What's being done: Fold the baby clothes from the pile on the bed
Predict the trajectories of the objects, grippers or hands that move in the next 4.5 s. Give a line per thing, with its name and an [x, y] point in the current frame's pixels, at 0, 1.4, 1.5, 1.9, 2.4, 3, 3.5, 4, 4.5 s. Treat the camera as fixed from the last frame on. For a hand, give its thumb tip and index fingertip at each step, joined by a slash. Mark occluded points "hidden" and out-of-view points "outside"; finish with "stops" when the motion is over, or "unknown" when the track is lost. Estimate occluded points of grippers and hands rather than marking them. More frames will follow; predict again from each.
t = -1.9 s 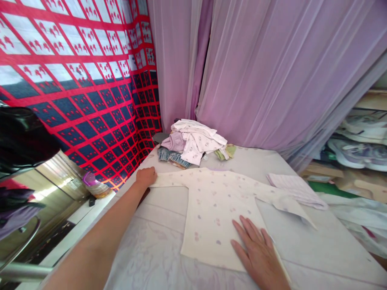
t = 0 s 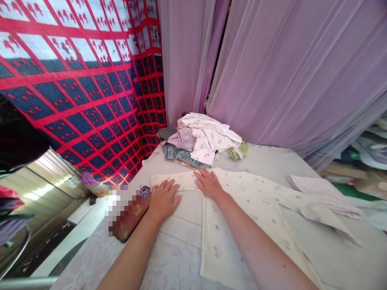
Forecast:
cream long-sleeved baby shirt: [243, 209] [243, 209] [243, 209] [243, 209] [243, 209] [243, 209] [252, 217] [251, 216] [234, 212]
left hand: [180, 196]/[180, 186] [179, 196]/[179, 183] [179, 195]/[178, 182] [177, 191]/[174, 179] [178, 190]/[175, 179] [202, 194]/[202, 181] [289, 221]/[275, 202] [292, 228]/[280, 205] [264, 210]/[256, 191]
right hand: [196, 180]/[194, 173] [202, 179]/[203, 171] [205, 179]/[204, 170] [199, 193]/[204, 180] [197, 208]/[200, 189] [361, 236]/[339, 228] [361, 212]/[341, 199] [338, 205]/[323, 191] [262, 172]/[260, 172]

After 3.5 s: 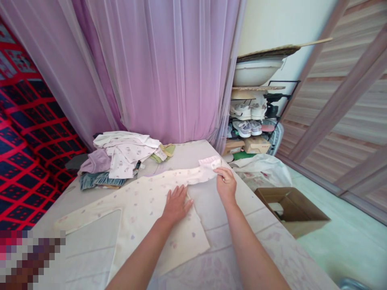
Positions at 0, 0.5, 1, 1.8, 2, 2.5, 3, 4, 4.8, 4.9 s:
left hand: [191, 201]/[187, 189] [194, 205]/[190, 190] [178, 200]/[174, 187] [180, 202]/[174, 187] [173, 196]/[168, 185] unknown
right hand: [219, 175]/[213, 170] [213, 174]/[209, 168] [177, 169]/[179, 169] [171, 178]/[168, 173] [170, 178]/[168, 172] [166, 178]/[166, 171] [178, 184]/[180, 176] [225, 179]/[228, 172] [195, 182]/[194, 180] [196, 184]/[194, 182]

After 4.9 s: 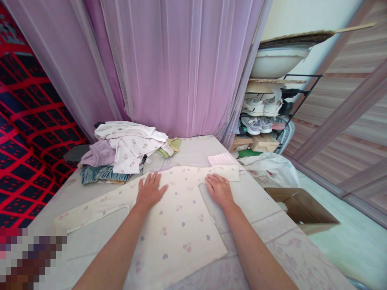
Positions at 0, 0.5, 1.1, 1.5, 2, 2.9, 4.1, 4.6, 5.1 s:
right hand: [207, 182]/[204, 179] [213, 219]/[209, 213] [213, 219]/[208, 213] [209, 242]/[204, 220] [205, 250]/[199, 229] [213, 253]/[206, 233] [213, 252]/[206, 241] [231, 207]/[225, 201] [234, 181]/[237, 180]

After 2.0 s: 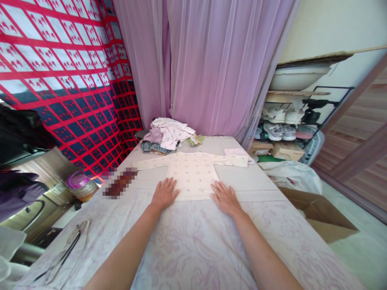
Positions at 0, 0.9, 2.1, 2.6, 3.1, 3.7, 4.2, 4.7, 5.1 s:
cream long-sleeved baby shirt: [191, 172] [191, 172] [191, 172] [191, 172] [191, 172] [191, 173] [188, 179] stops
left hand: [178, 190]/[176, 181] [175, 195]/[177, 192] [177, 202]/[177, 191] [195, 188]/[194, 180] [201, 191]/[198, 181] [201, 191]/[198, 181] [166, 167]/[172, 165] [173, 162]/[175, 164] [182, 161]/[179, 161]
right hand: [212, 194]/[210, 185] [217, 195]/[214, 186] [218, 196]/[214, 192] [235, 176]/[232, 175] [243, 167]/[247, 167] [240, 155]/[240, 156] [185, 163]/[183, 161] [225, 183]/[226, 186] [218, 188]/[218, 189]

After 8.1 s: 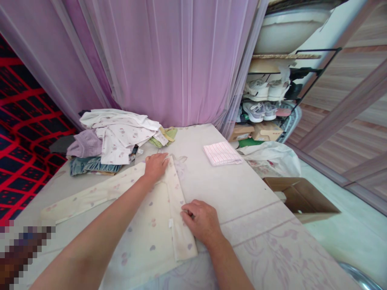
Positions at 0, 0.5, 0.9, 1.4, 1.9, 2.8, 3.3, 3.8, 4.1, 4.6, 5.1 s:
cream long-sleeved baby shirt: [151, 207] [147, 214] [146, 214] stops
left hand: [167, 160]/[168, 155] [117, 180]/[118, 180] [116, 179]/[112, 183] [113, 196]/[117, 186] [112, 198]/[113, 187] [159, 186]/[160, 185] [159, 179]/[161, 179] [172, 178]/[170, 168] [177, 170]/[175, 161] [177, 186]/[178, 174] [177, 226]/[179, 205]
right hand: [185, 212]/[182, 213] [186, 212]/[182, 212] [185, 212]/[182, 211] [185, 212]/[182, 211] [186, 212]/[182, 212] [173, 221]/[176, 221] [176, 217]/[179, 224] [173, 224]/[175, 225] [173, 227]/[173, 225] [184, 238]/[178, 230] [178, 276]/[174, 239]

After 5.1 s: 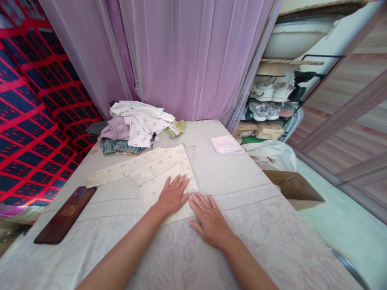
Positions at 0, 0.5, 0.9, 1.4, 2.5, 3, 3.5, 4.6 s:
left hand: [189, 194]/[190, 180] [191, 213]/[190, 193] [180, 202]/[181, 186] [136, 177]/[130, 178] [135, 179]/[132, 177] [134, 177]/[133, 180] [169, 176]/[170, 176] [193, 197]/[196, 196]
right hand: [190, 223]/[187, 200] [195, 218]/[188, 212] [196, 214]/[190, 211] [194, 186]/[188, 183] [173, 157]/[171, 153] [172, 159]/[170, 155] [181, 153]/[180, 157] [180, 150]/[177, 149]

